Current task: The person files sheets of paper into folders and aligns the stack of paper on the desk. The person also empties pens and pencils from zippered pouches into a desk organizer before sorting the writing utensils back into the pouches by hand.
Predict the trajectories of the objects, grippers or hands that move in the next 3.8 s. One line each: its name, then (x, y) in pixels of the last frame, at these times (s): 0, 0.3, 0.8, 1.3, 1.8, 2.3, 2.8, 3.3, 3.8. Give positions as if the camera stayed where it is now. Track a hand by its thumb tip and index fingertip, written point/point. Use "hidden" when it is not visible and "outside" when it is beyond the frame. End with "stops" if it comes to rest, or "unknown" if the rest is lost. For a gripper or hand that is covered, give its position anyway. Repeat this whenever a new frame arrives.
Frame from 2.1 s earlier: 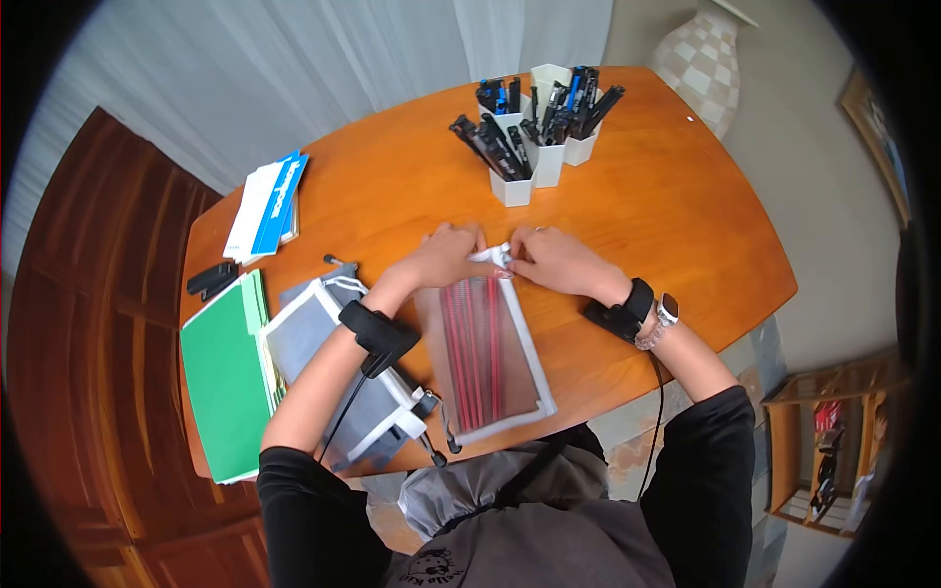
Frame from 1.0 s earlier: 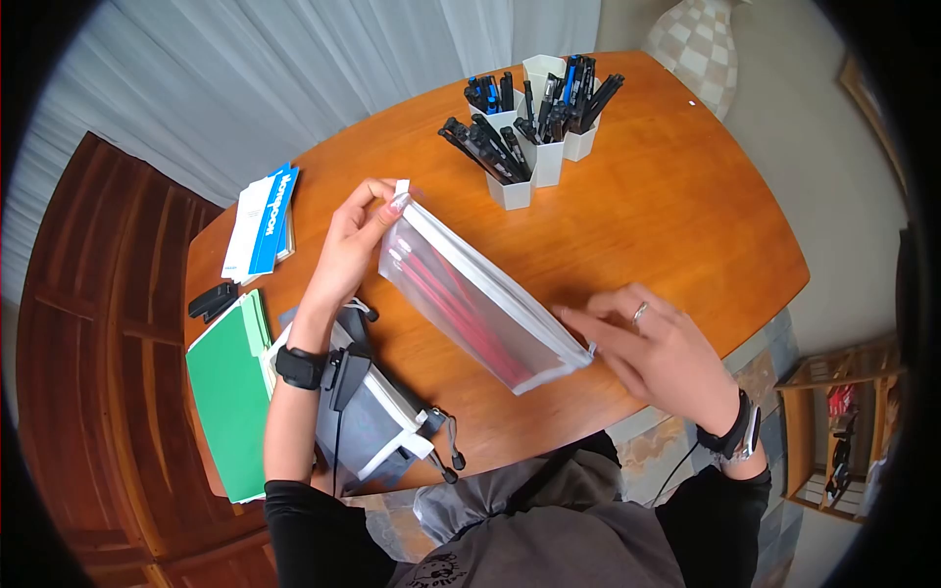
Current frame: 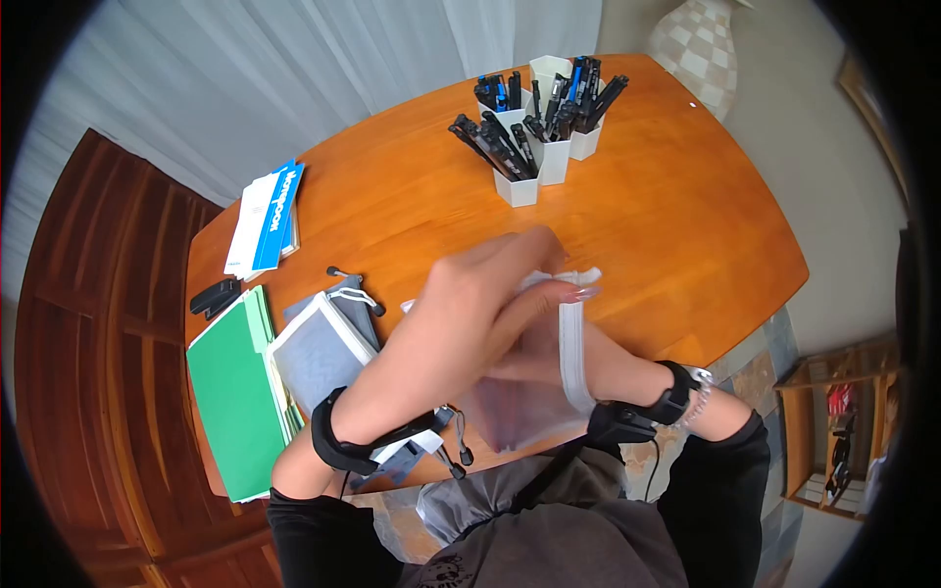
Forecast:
clear mesh zipper pouch: (526, 375) (531, 350) (387, 341) (345, 402) (348, 385) (343, 354) (416, 381) (334, 180) (335, 178)
bunch of red pens: (503, 404) (520, 372) (606, 22) (555, 52) stops
stack of gray mesh pouches: (331, 360) (331, 360) (331, 360) (331, 360) (331, 360) (292, 379) (361, 376) (336, 209) (340, 214)
green file folder: (237, 397) (237, 397) (237, 397) (237, 397) (237, 397) (237, 397) (237, 397) (237, 397) (257, 405)
left hand: (554, 289)/(546, 272) (552, 287)/(515, 256) (308, 258)/(311, 259) (261, 323)/(266, 316) (295, 427)/(275, 409) (349, 392)/(265, 354) (347, 384)/(279, 338) (206, 458)/(191, 442) (250, 468)/(217, 468)
right hand: (486, 370)/(469, 326) (505, 313)/(491, 302) outside (530, 6)/(535, 16) (406, 313)/(416, 278) (361, 349)/(368, 328) (378, 313)/(375, 293) (346, 196)/(373, 179) (374, 335)/(357, 280)

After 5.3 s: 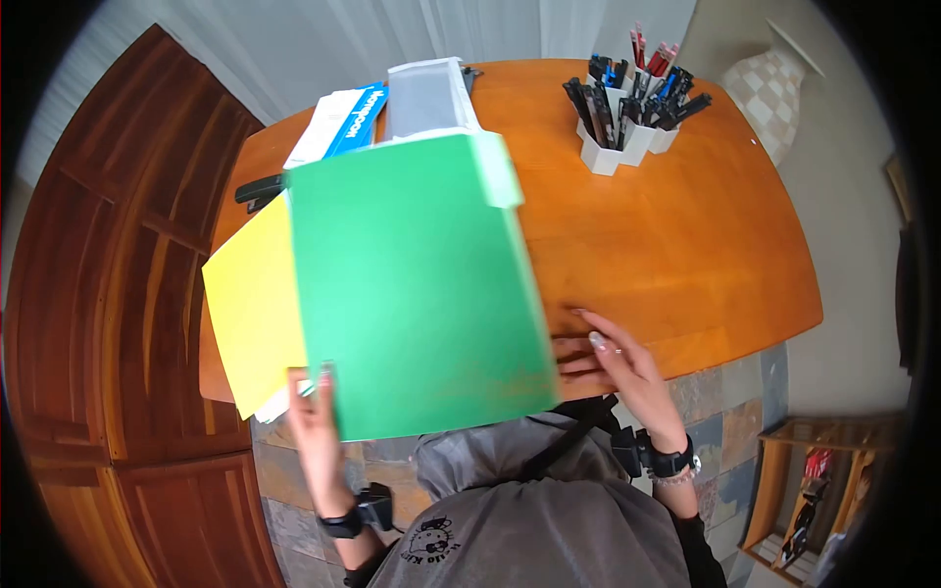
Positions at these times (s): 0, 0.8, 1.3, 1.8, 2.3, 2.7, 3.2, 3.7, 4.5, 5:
green file folder: (418, 282) (514, 272) (511, 259) (419, 275) (433, 268) (533, 247) (460, 265) stops
yellow file folder: (253, 306) (253, 306) (253, 306) (253, 306) (253, 306) (253, 306) (253, 306) (346, 303) (519, 280) (502, 269)
white paper sheet: hidden hidden (549, 325) (540, 273) (694, 285) (713, 267) (702, 250) stops
white paper sheet: hidden hidden hidden hidden hidden hidden (295, 261) (382, 231) (609, 259) (577, 336)
left hand: (321, 372)/(323, 375) (503, 402)/(475, 308) (470, 359)/(465, 330) (323, 385)/(320, 363) (334, 391)/(343, 367) (506, 385)/(500, 334) (361, 368)/(297, 326) (366, 382)/(365, 346) (566, 407)/(563, 321) (507, 355)/(515, 334)
right hand: (597, 343)/(583, 321) (613, 331)/(608, 303) (585, 346)/(617, 296) (642, 328)/(640, 328) (767, 332)/(768, 342) (779, 315)/(795, 313) (722, 282)/(743, 255) (688, 297)/(704, 264) (621, 318)/(629, 276) (609, 335)/(621, 305)

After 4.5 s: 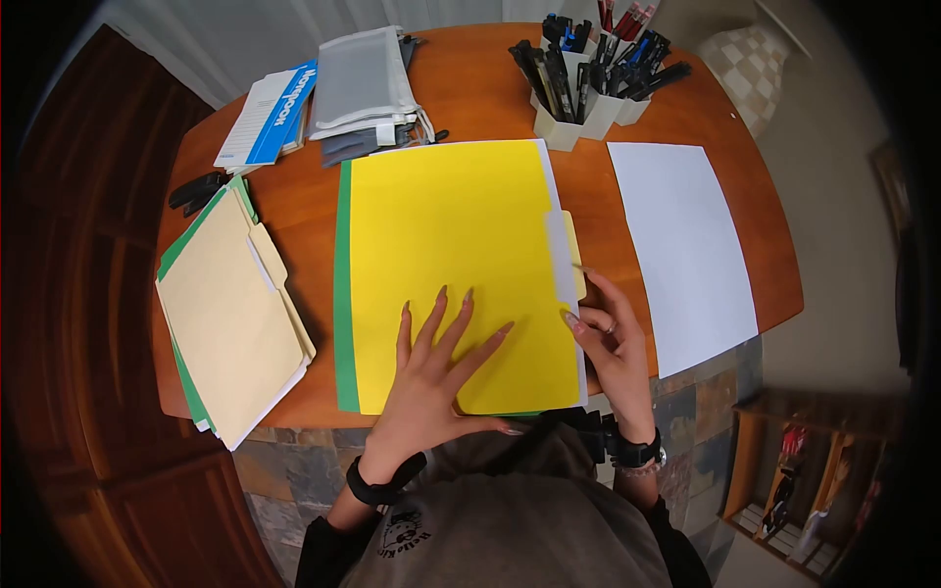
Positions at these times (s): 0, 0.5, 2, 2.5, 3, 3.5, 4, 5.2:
yellow file folder: (460, 276) (442, 264) (344, 308) stops
manila file folder: (232, 312) (232, 312) (218, 331) (434, 287) (452, 271) (439, 268) (337, 285) (343, 291)
white paper sheet: (562, 257) (524, 347) (662, 242) (673, 254) (673, 254) (673, 254) (673, 254) hidden
white paper sheet: hidden hidden hidden hidden (533, 357) (517, 332) (511, 289) (672, 249)
white paper sheet: hidden hidden hidden hidden hidden hidden (391, 292) (475, 288)
left hand: (512, 426)/(507, 331) (440, 376)/(450, 347) (274, 407)/(250, 365) (482, 399)/(498, 349) (494, 397)/(497, 350) (388, 358)/(398, 346) (213, 404)/(206, 376) (213, 397)/(208, 380)
right hand: (576, 325)/(588, 275) (561, 346)/(577, 308) (708, 291)/(730, 262) (580, 313)/(564, 296) (590, 318)/(589, 289) (579, 363)/(581, 365) (632, 354)/(629, 347) (583, 357)/(599, 347)

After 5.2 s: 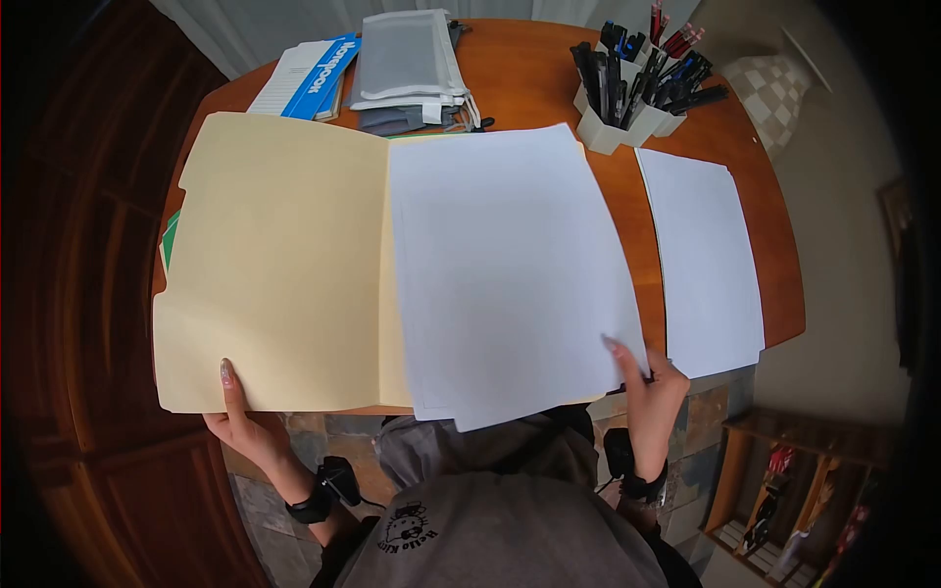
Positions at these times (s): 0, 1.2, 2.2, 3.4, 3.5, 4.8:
manila file folder: (375, 269) (375, 272) (382, 272) (474, 268) stops
green file folder: (171, 238) hidden hidden (237, 300) (245, 299) (383, 279)
white paper sheet: (518, 276) (703, 260) hidden hidden hidden hidden
paper sheet with drawings: hidden (518, 272) (690, 256) stops
white paper sheet: hidden hidden (534, 279) (724, 245) (730, 244) (716, 252)
left hand: (222, 373)/(217, 354) (217, 378)/(213, 360) (224, 374)/(218, 355) (309, 376)/(270, 323) (300, 383)/(285, 335) (334, 409)/(324, 369)
right hand: (617, 353)/(630, 346) (598, 353)/(616, 339) (658, 345)/(691, 315) (755, 316)/(774, 301) (733, 313)/(755, 289) (598, 353)/(628, 300)

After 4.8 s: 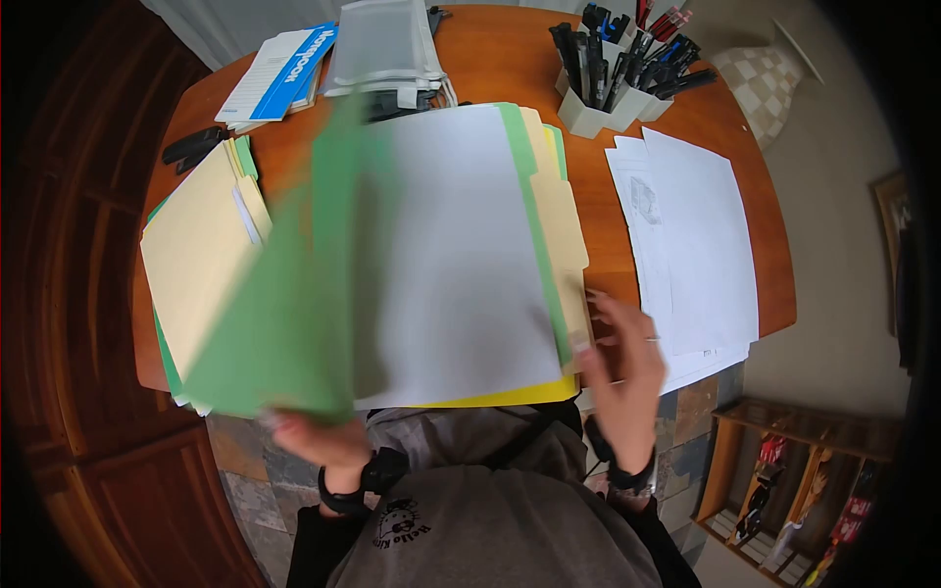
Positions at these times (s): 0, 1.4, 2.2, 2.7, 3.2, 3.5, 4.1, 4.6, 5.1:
green file folder: (346, 272) (315, 273) (314, 274) (314, 272) (311, 276) (313, 271) (316, 274) (323, 278) (444, 259)
white paper sheet: hidden (448, 261) (639, 256) (681, 251) (681, 251) hidden hidden hidden hidden
white paper sheet: hidden hidden (453, 265) (453, 265) (487, 241) (625, 269) (687, 259) (687, 259) hidden
white paper sheet: hidden hidden hidden hidden (374, 285) (374, 285) (453, 262) (461, 265) (655, 284)
left hand: (301, 406)/(292, 364) (174, 426)/(168, 394) (170, 419)/(164, 389) (167, 423)/(162, 388) (179, 412)/(158, 393) (177, 409)/(163, 389) (186, 423)/(170, 392) (242, 450)/(241, 403) (472, 395)/(472, 321)
right hand: (574, 347)/(606, 291) (619, 318)/(658, 289) (727, 323)/(723, 325) (703, 317)/(725, 309) (628, 325)/(630, 314) (729, 329)/(727, 332) (570, 339)/(595, 308) (547, 353)/(601, 295) (742, 342)/(741, 343)

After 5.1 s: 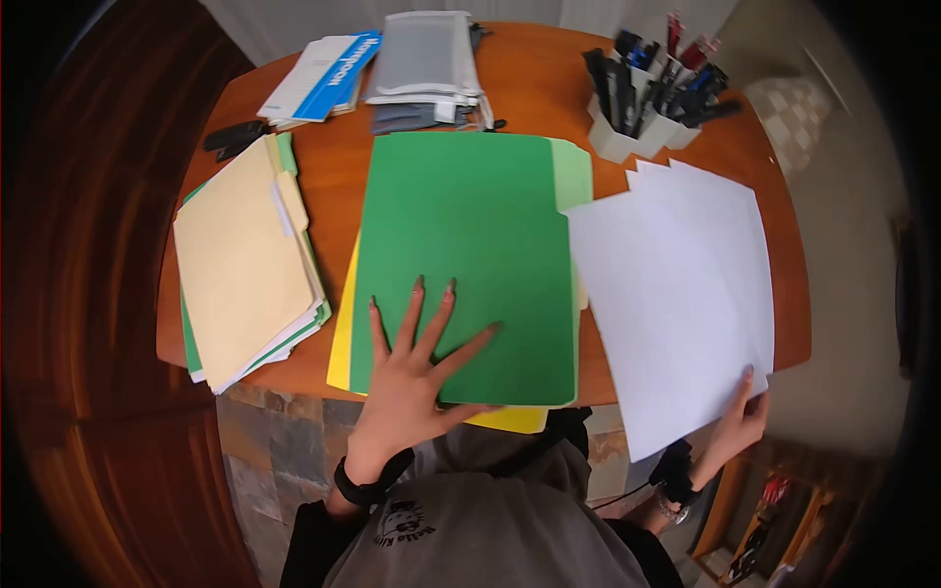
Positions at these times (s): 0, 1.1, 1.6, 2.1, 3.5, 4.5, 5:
green file folder: (468, 268) (573, 186) stops
manila file folder: (244, 262) (415, 274) (466, 256) (439, 244) (337, 267) (337, 269) (311, 301)
white paper sheet: (669, 309) (692, 283) (692, 283) (692, 283) (692, 283) (692, 283) hidden
white paper sheet: hidden hidden hidden (548, 323) (454, 259) (705, 287) (665, 308)
left hand: (481, 399)/(488, 327) (480, 384)/(496, 348) (496, 400)/(480, 301) (442, 356)/(449, 308) (243, 377)/(252, 352) (266, 367)/(268, 341) (273, 361)/(270, 343)
right hand: (751, 372)/(750, 374) (598, 346)/(628, 302) (592, 351)/(600, 311) (555, 352)/(584, 344) (542, 335)/(587, 310) (742, 343)/(768, 338) (543, 343)/(560, 339)

